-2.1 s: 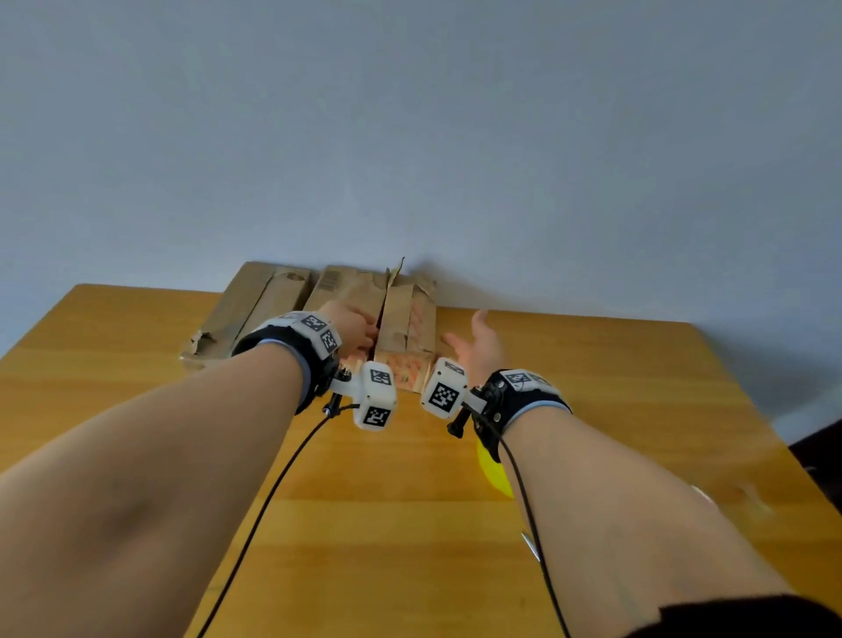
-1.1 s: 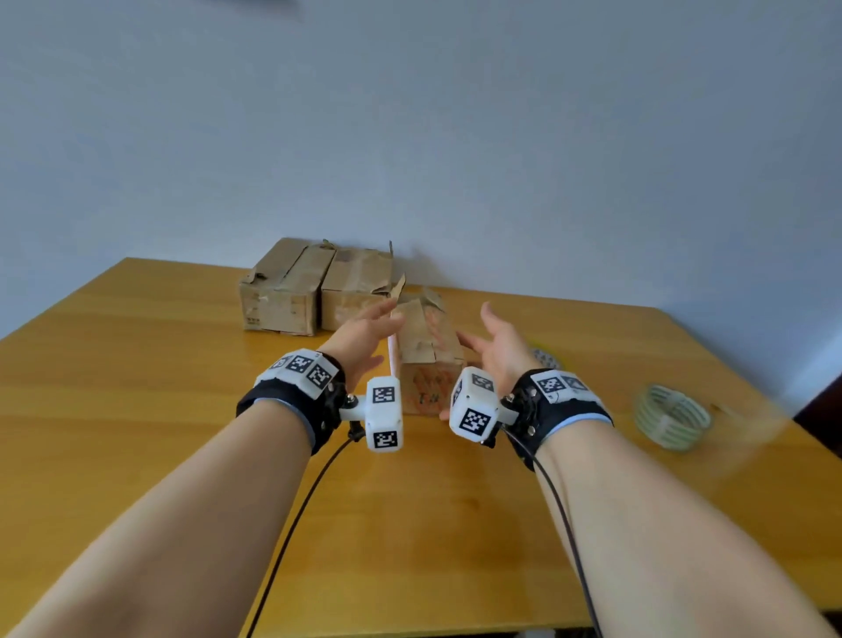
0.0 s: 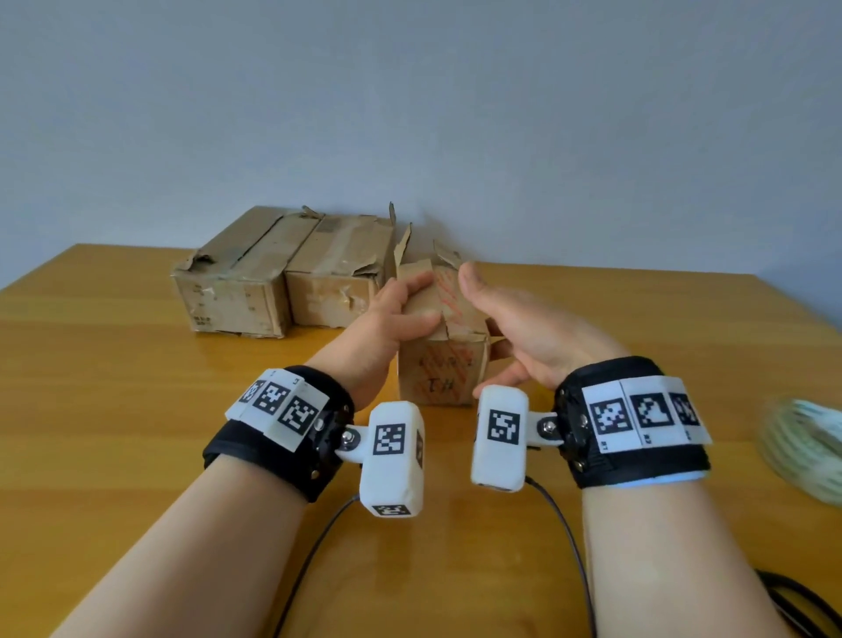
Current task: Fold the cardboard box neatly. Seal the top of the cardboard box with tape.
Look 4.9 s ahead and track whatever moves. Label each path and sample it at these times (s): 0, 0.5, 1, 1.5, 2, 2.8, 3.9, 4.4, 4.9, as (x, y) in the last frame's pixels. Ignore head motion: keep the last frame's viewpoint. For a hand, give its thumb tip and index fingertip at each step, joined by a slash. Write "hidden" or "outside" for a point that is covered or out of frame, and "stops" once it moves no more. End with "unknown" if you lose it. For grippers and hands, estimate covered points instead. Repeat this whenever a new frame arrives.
small cardboard box with red print and white label: (441, 337) (439, 337) (435, 334) (431, 333) (430, 330) (422, 330) (426, 325) (432, 324) (457, 317)
yellow tape roll: (608, 356) (608, 356) (608, 356) (608, 356) (608, 356) (608, 356) (608, 356) (591, 363) (575, 369)
left hand: (440, 320)/(438, 277) (429, 328)/(433, 275) (436, 310)/(431, 266) (430, 321)/(433, 301) (424, 316)/(434, 303) (415, 332)/(437, 300) (431, 334)/(421, 314) (431, 336)/(424, 285) (455, 344)/(439, 282)
right hand: (453, 262)/(436, 306) (436, 309)/(457, 295) (435, 293)/(441, 296) (435, 297)/(440, 294) (418, 346)/(429, 296) (419, 323)/(438, 291) (434, 302)/(430, 283) (460, 286)/(453, 293) (562, 371)/(587, 381)

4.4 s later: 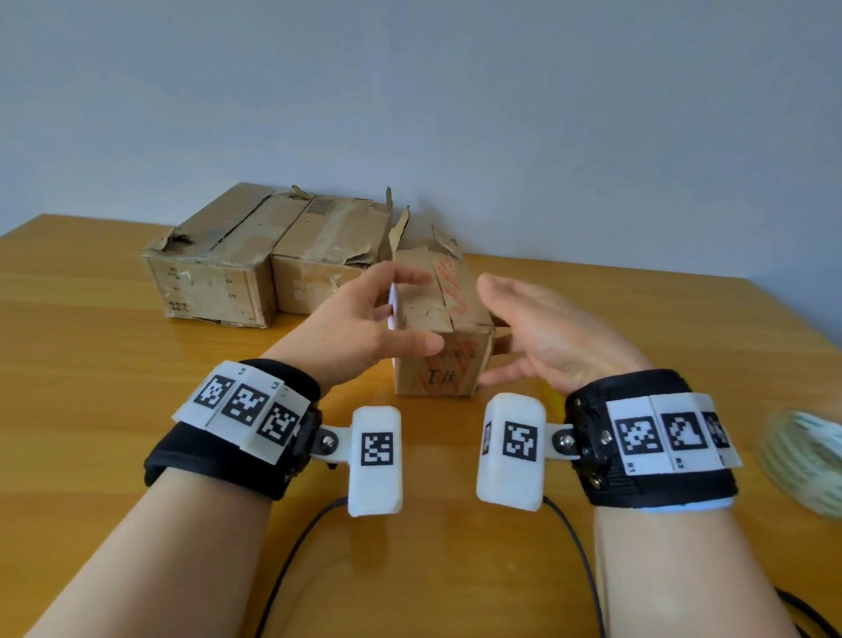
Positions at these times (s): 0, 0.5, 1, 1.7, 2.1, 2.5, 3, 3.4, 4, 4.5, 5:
small cardboard box with red print and white label: (441, 324) (466, 317) stops
yellow tape roll: (606, 369) (588, 377) (588, 378) (536, 238) (526, 217) (547, 214) (536, 183) (565, 215) (573, 228) (575, 249) (575, 253)
left hand: (440, 337)/(434, 281) (465, 346)/(448, 278) (457, 352)/(444, 268) (477, 249)/(483, 183) (474, 227)/(480, 204) (458, 199)/(458, 208) (396, 173)/(403, 170) (415, 241)/(418, 240) (395, 267)/(406, 279) (415, 290)/(419, 304) (420, 300)/(426, 319)
right hand: (472, 284)/(461, 289) (572, 377)/(595, 387) (597, 399)/(575, 396) (536, 231)/(507, 199) (512, 245)/(485, 200) (544, 210)/(523, 169) (540, 220)/(592, 127) (586, 214)/(602, 196) (585, 223)/(603, 223) (583, 244)/(604, 229) (584, 247)/(605, 227)

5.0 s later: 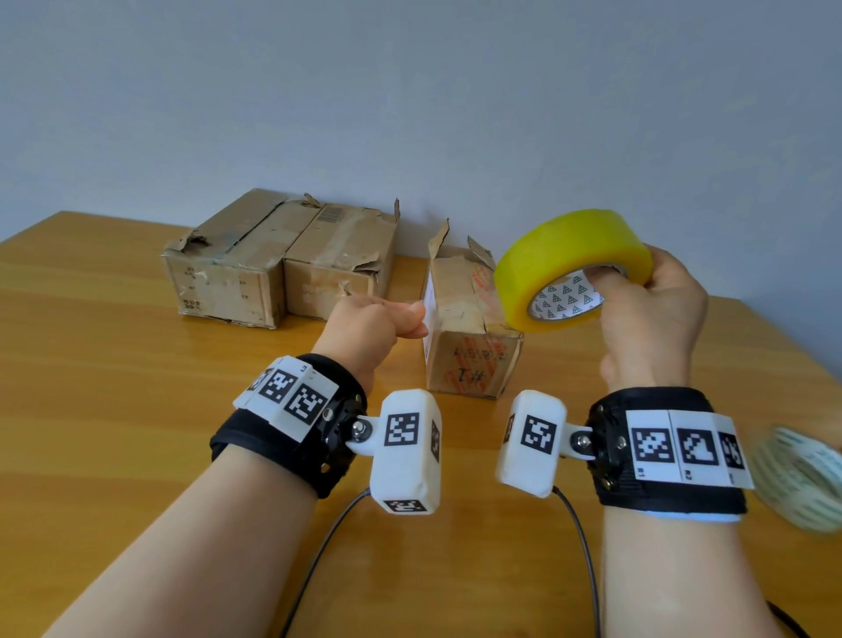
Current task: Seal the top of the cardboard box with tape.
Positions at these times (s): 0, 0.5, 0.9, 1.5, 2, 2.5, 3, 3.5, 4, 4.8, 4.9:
small cardboard box with red print and white label: (470, 322) (470, 322) (473, 325) (471, 325) (455, 328) (458, 325) (459, 321) (462, 319) (463, 316) (462, 307) (462, 307)
yellow tape roll: (572, 270) (575, 276) (569, 275) (568, 275) (541, 270) (547, 271) (569, 281) (569, 288) stops
left hand: (425, 308)/(430, 326) (433, 308)/(438, 327) (431, 305)/(430, 320) (419, 316)/(411, 296) (473, 328)/(449, 278) (458, 337)/(444, 295) (452, 333)/(441, 301) (423, 317)/(474, 291) (403, 337)/(491, 290) (459, 344)/(490, 294) (458, 347)/(492, 295)
right hand: (581, 263)/(601, 246) (591, 267)/(606, 258) (571, 258)/(561, 278) (570, 261)/(559, 280) (544, 259)/(538, 267) (544, 272)/(546, 280) (566, 275)/(571, 284) (567, 284)/(571, 296) (565, 287)/(567, 297) (563, 293)/(567, 302) (561, 302)/(567, 307)

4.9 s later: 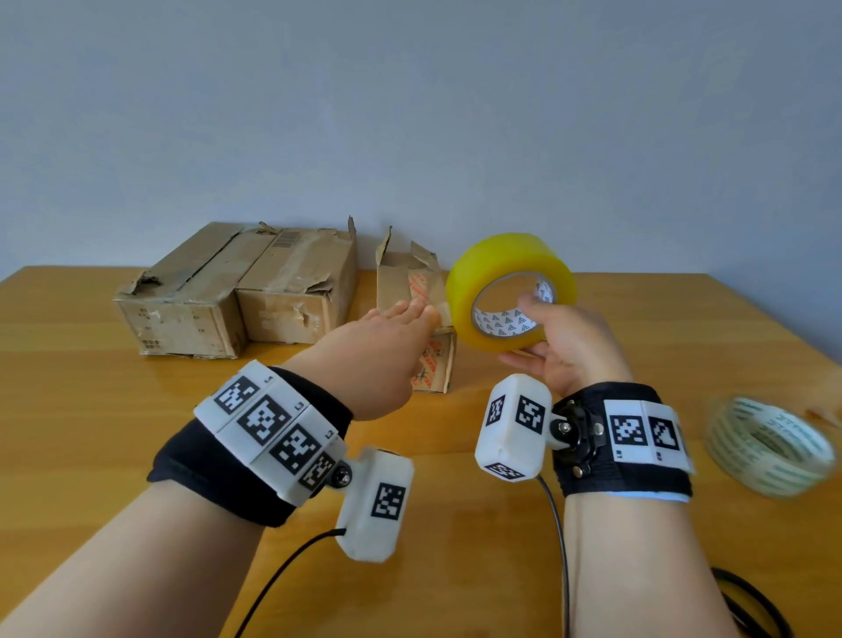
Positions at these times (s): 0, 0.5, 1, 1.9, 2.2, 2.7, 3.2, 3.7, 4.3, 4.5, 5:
small cardboard box with red print and white label: (414, 316) (415, 316) (417, 315) (415, 319) (405, 320) (403, 321) (404, 323) (415, 334) (413, 332) (411, 334) (399, 344)
yellow tape roll: (510, 292) (514, 307) (518, 318) (511, 338) (511, 338) (511, 338) (511, 338) (517, 331) (515, 323) (514, 327) (512, 320)
black-handled scissors: hidden hidden hidden (662, 562) (662, 562) (631, 550) (622, 484) (581, 291) (605, 280) (595, 285) (553, 294)
left hand: (409, 356)/(439, 302) (406, 358)/(443, 301) (438, 371)/(454, 295) (427, 360)/(467, 304) (428, 374)/(462, 317) (431, 353)/(450, 306) (416, 337)/(455, 309) (465, 312)/(464, 312) (470, 314)/(471, 302) (465, 318)/(469, 309) (467, 322)/(466, 315)
right hand: (511, 300)/(520, 304) (511, 316)/(533, 312) (518, 312)/(543, 309) (591, 393)/(590, 374) (713, 520)/(701, 514) (672, 558)/(671, 532) (639, 517)/(649, 515) (561, 328)/(568, 261) (584, 333)/(552, 301) (579, 336)/(540, 310) (493, 282)/(514, 313)

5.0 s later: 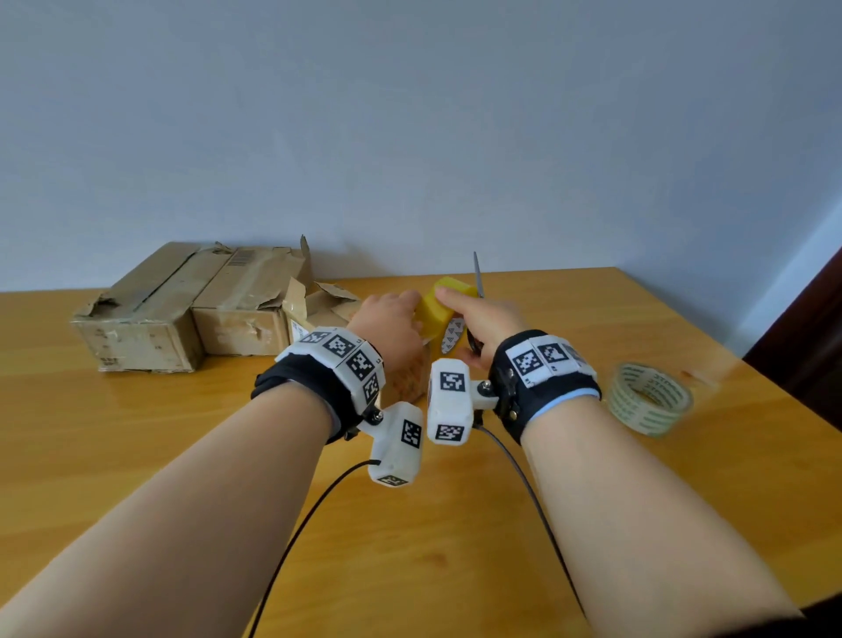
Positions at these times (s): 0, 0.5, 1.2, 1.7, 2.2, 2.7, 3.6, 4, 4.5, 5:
small cardboard box with red print and white label: (358, 342) (360, 389) (374, 401) stops
yellow tape roll: (450, 316) (450, 299) (445, 281) (423, 283) (424, 273) (432, 276) (424, 259) (418, 227) (405, 259) (398, 280)
black-handled scissors: (479, 293) (481, 276) (484, 263) (515, 338) (506, 350) (502, 329) (519, 359) (491, 367) (472, 383) (472, 383)
left hand: (414, 320)/(413, 314) (420, 315)/(420, 314) (442, 306)/(440, 295) (419, 316)/(419, 292) (421, 304)/(422, 280) (430, 305)/(430, 283) (430, 288)/(424, 265) (422, 266)/(419, 237) (414, 303)/(410, 268) (408, 318)/(402, 287)
right hand: (432, 286)/(453, 310) (428, 293)/(442, 296) (470, 264)/(457, 272) (517, 371)/(502, 345) (498, 393)/(490, 365) (493, 358)/(487, 340) (489, 371)/(519, 372) (486, 393)/(500, 379) (436, 327)/(424, 323) (420, 359)/(409, 346)

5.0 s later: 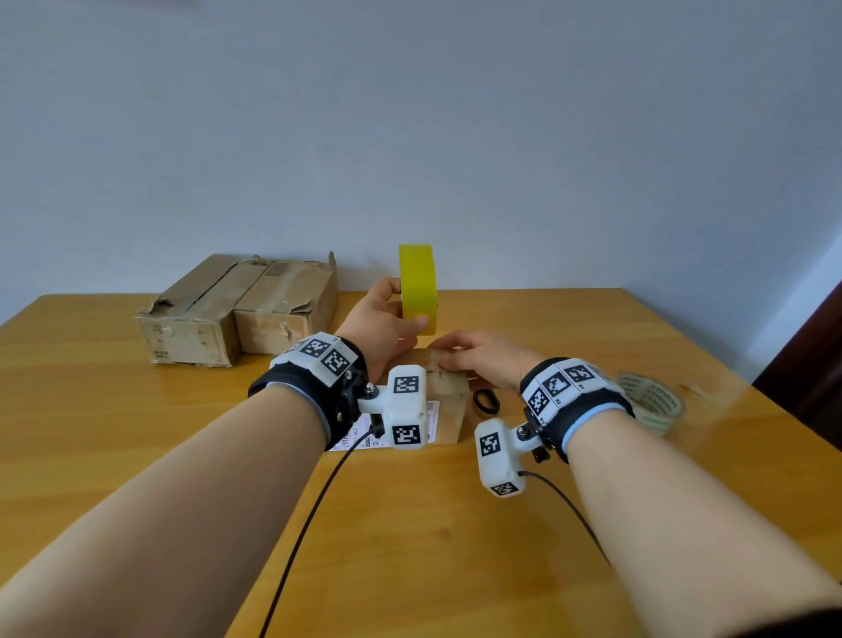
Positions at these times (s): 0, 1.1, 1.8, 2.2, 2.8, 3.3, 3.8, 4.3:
yellow tape roll: (418, 288) (436, 271) (435, 253) (446, 267) (465, 275) (469, 280) (476, 272) (492, 291)
left hand: (425, 322)/(421, 295) (388, 263)/(408, 295) (426, 294)/(419, 264) (433, 289)/(431, 271) (455, 280)/(444, 221) (446, 287)/(426, 260) (442, 304)/(437, 267) (420, 308)/(428, 264)
right hand: (435, 359)/(426, 348) (455, 290)/(445, 252) (453, 260)/(435, 208) (473, 251)/(444, 208) (484, 246)/(469, 211) (481, 248)/(471, 215) (498, 257)/(484, 204) (510, 264)/(505, 240)

